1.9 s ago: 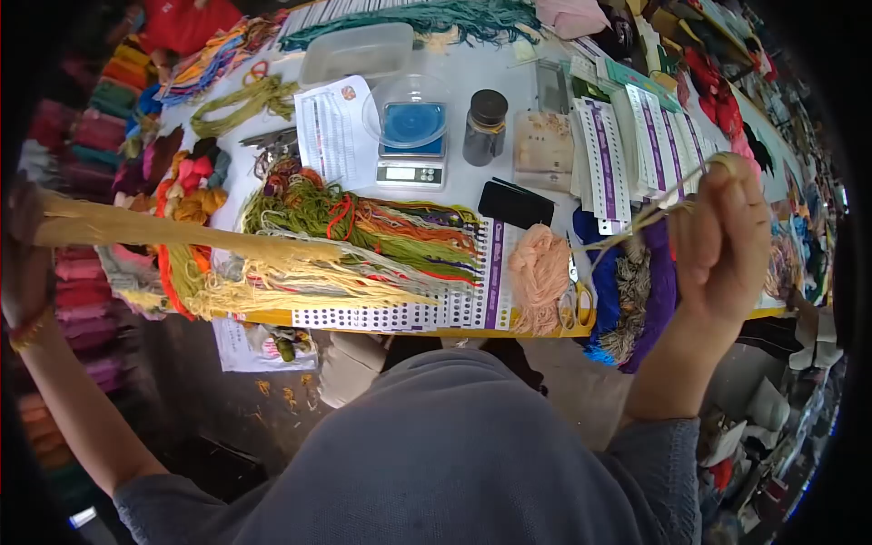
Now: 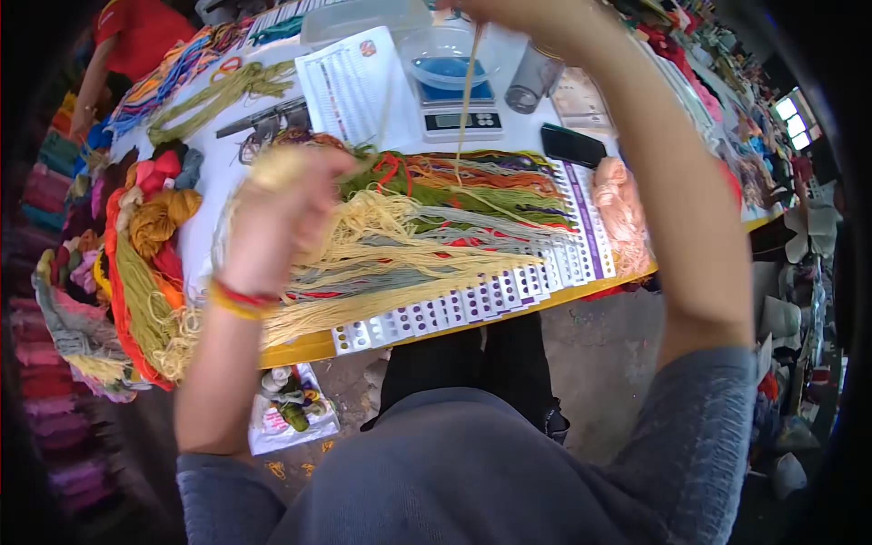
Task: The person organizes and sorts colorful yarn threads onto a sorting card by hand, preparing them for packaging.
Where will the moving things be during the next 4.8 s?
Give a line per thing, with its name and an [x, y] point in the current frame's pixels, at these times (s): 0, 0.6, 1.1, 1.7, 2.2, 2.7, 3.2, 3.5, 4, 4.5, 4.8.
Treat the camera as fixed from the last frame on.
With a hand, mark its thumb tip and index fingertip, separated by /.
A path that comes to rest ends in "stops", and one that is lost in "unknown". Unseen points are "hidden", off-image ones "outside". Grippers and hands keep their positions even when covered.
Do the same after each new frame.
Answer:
thick pale yellow yarn bundle: [307, 204] [355, 220] [374, 267] [382, 267] [378, 277] [379, 278] [382, 272] [386, 257] [291, 226] [416, 231] [414, 224]
thin bunch of pale yellow strands: [467, 95] [425, 192] [438, 243] [448, 239] [444, 247] [444, 251] [446, 246] [474, 238] [611, 183] [630, 246] [630, 242]
left hand: [321, 168]/[341, 163] [437, 232]/[447, 231] [428, 286]/[452, 285] [437, 290]/[464, 284] [443, 303]/[472, 293] [438, 311]/[461, 297] [443, 312]/[460, 297] [386, 269]/[397, 282] [138, 195]/[146, 193] [555, 253]/[557, 257] [558, 247]/[561, 258]
right hand: [445, 2]/[456, 20] [441, 251]/[435, 261] [452, 306]/[444, 309] [457, 312]/[452, 309] [450, 327]/[448, 323] [461, 321]/[459, 320] [463, 323]/[466, 323] [516, 257]/[519, 256] [726, 185]/[725, 188] [577, 254]/[575, 252] [571, 256]/[569, 255]

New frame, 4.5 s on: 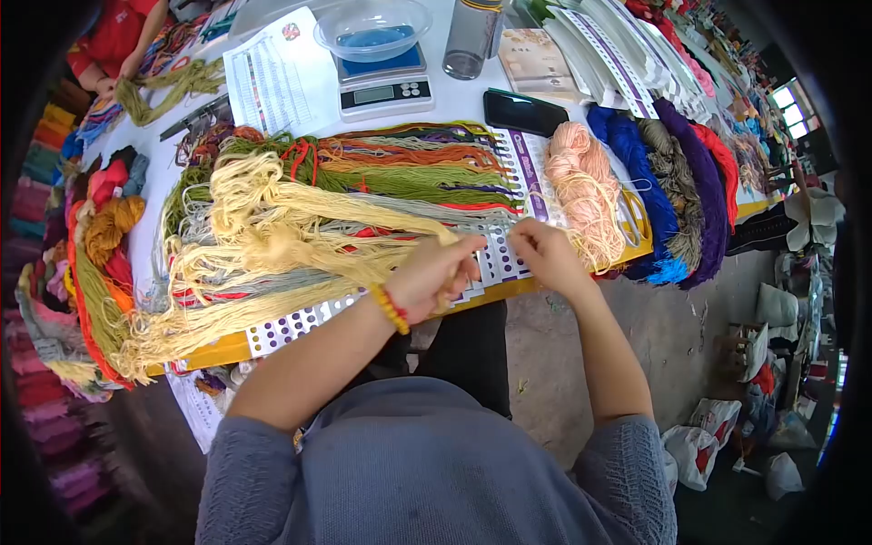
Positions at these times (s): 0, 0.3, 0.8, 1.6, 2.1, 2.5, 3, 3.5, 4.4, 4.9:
thick pale yellow yarn bundle: [300, 225] [308, 217] [311, 213] [319, 209] [320, 216] [323, 218] [243, 232] [267, 259] [261, 281] [264, 274]
thin bunch of pale yellow strands: [589, 229] [590, 224] [590, 218] [583, 243] [584, 228] [465, 247] [358, 257] hidden hidden hidden
left hand: [475, 241]/[484, 245] [489, 233]/[496, 246] [507, 239]/[508, 233] [463, 246]/[457, 236] [505, 242]/[510, 241] [384, 237]/[382, 251] [208, 197]/[235, 197] [354, 307]/[375, 292] [334, 332]/[350, 326] [349, 333]/[366, 325]
right hand: [516, 240]/[515, 238] [510, 243]/[509, 241] [515, 242]/[526, 234] [509, 250]/[514, 240] [511, 255]/[515, 247] [502, 260]/[515, 232] [476, 256]/[486, 231] [373, 318]/[368, 316] [374, 343]/[366, 340] [370, 347]/[371, 340]

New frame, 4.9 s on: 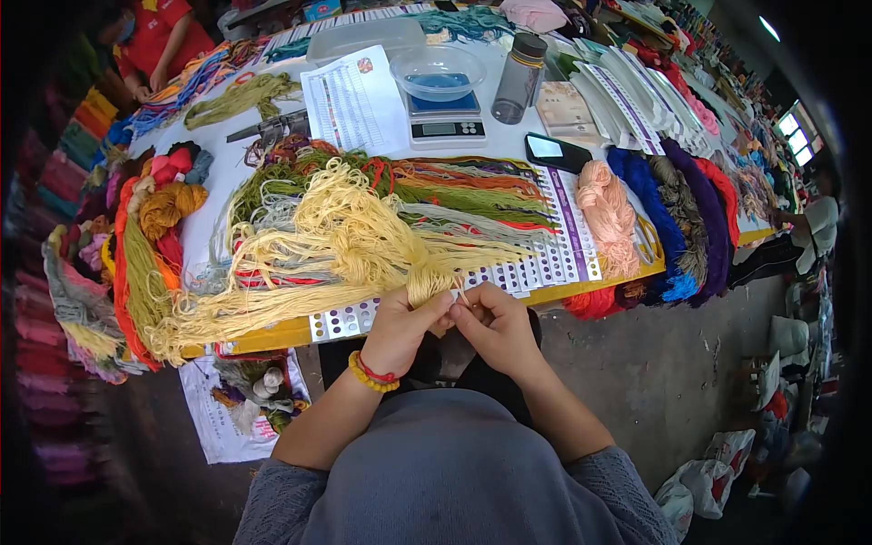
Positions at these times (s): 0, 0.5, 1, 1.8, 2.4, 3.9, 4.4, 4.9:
thick pale yellow yarn bundle: [375, 238] [379, 233] [379, 233] [377, 225] [286, 224] [411, 197] [415, 203] [439, 207]
thin bunch of pale yellow strands: hidden [470, 284] [472, 289] [540, 205] [699, 254] [620, 269] [606, 276] [604, 274]
left hand: [444, 291]/[455, 289] [436, 282]/[459, 278] [437, 289]/[449, 282] [329, 195]/[329, 202] [156, 143]/[163, 139] [553, 249]/[557, 248] [529, 242]/[519, 239] [547, 249]/[543, 254]
right hand: [455, 309]/[454, 307] [455, 294]/[448, 294] [456, 298]/[452, 294] [608, 186]/[604, 187] [796, 243]/[792, 239] [557, 253]/[569, 243] [558, 259]/[562, 253] [561, 262]/[566, 256]

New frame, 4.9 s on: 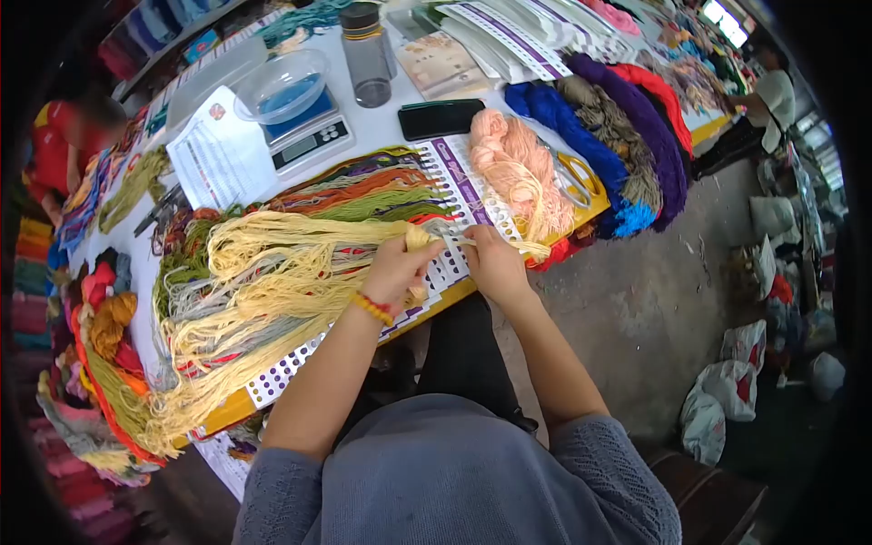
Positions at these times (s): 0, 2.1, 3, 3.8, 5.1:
thick pale yellow yarn bundle: [300, 252] hidden [248, 453] [283, 394] [324, 413]

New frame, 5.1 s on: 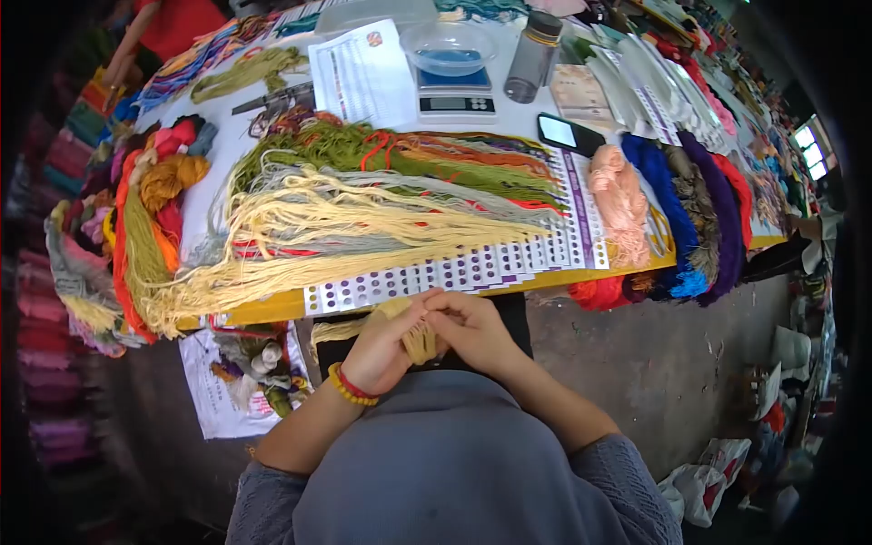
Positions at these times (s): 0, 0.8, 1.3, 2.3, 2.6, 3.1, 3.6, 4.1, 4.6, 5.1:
thick pale yellow yarn bundle: [411, 331] [380, 308] [373, 308] [368, 314] [367, 312] [382, 327] [382, 324] [364, 310] stops
thin bunch of pale yellow strands: hidden hidden hidden hidden hidden [430, 303] [418, 312] [415, 306] [412, 313] [420, 316]
left hand: [413, 300]/[436, 292] [407, 320]/[411, 287] [407, 317]/[415, 289] [393, 309]/[404, 319] [392, 306]/[401, 321] [378, 295]/[414, 290] [387, 297]/[414, 297] [383, 299]/[400, 308] [397, 305]/[403, 310] [393, 303]/[403, 313]
right hand: [428, 314]/[422, 315] [425, 325]/[422, 327] [425, 327]/[423, 327] [419, 326]/[418, 330] [420, 324]/[417, 329] [416, 314]/[409, 306] [411, 322]/[407, 320] [426, 312]/[415, 316] [417, 320]/[407, 320] [417, 328]/[421, 323]

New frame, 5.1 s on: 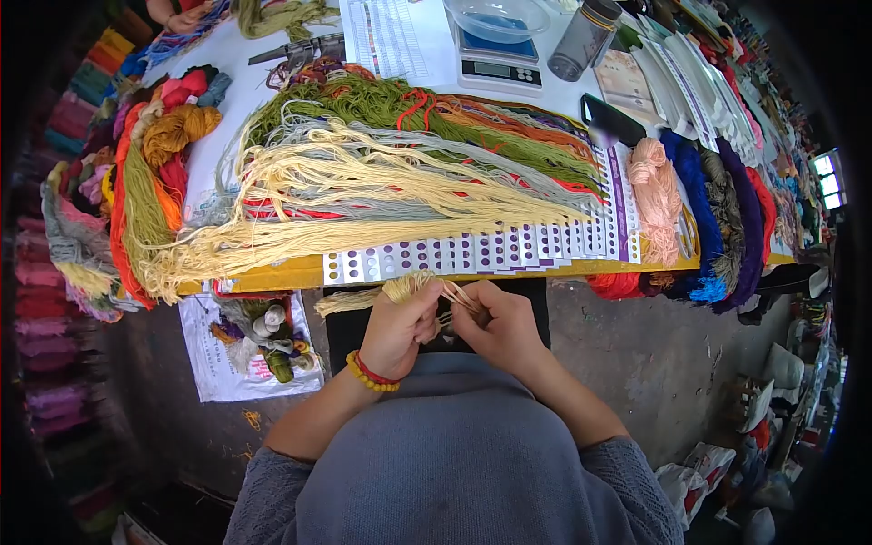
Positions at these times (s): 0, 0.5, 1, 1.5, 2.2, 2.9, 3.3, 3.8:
thick pale yellow yarn bundle: [405, 289] [349, 311] [246, 362] [541, 269] [595, 204] [591, 206] [537, 260] [549, 263]
thin bunch of pale yellow strands: [461, 297] [515, 297] [701, 313] [683, 291] [625, 222] [617, 213] [610, 227] [620, 268]
left hand: [434, 282]/[444, 293] [297, 309]/[300, 332] [178, 376]/[185, 384] [564, 270]/[582, 289] [625, 220]/[622, 218] [610, 219]/[612, 223] [593, 210]/[583, 209] [611, 221]/[601, 224]
right hand: [456, 310]/[460, 305] [654, 251]/[646, 259] [811, 282]/[807, 280] [626, 238]/[623, 237] [630, 220]/[628, 219] [624, 222]/[631, 219] [624, 241]/[624, 230] [624, 237]/[623, 229]

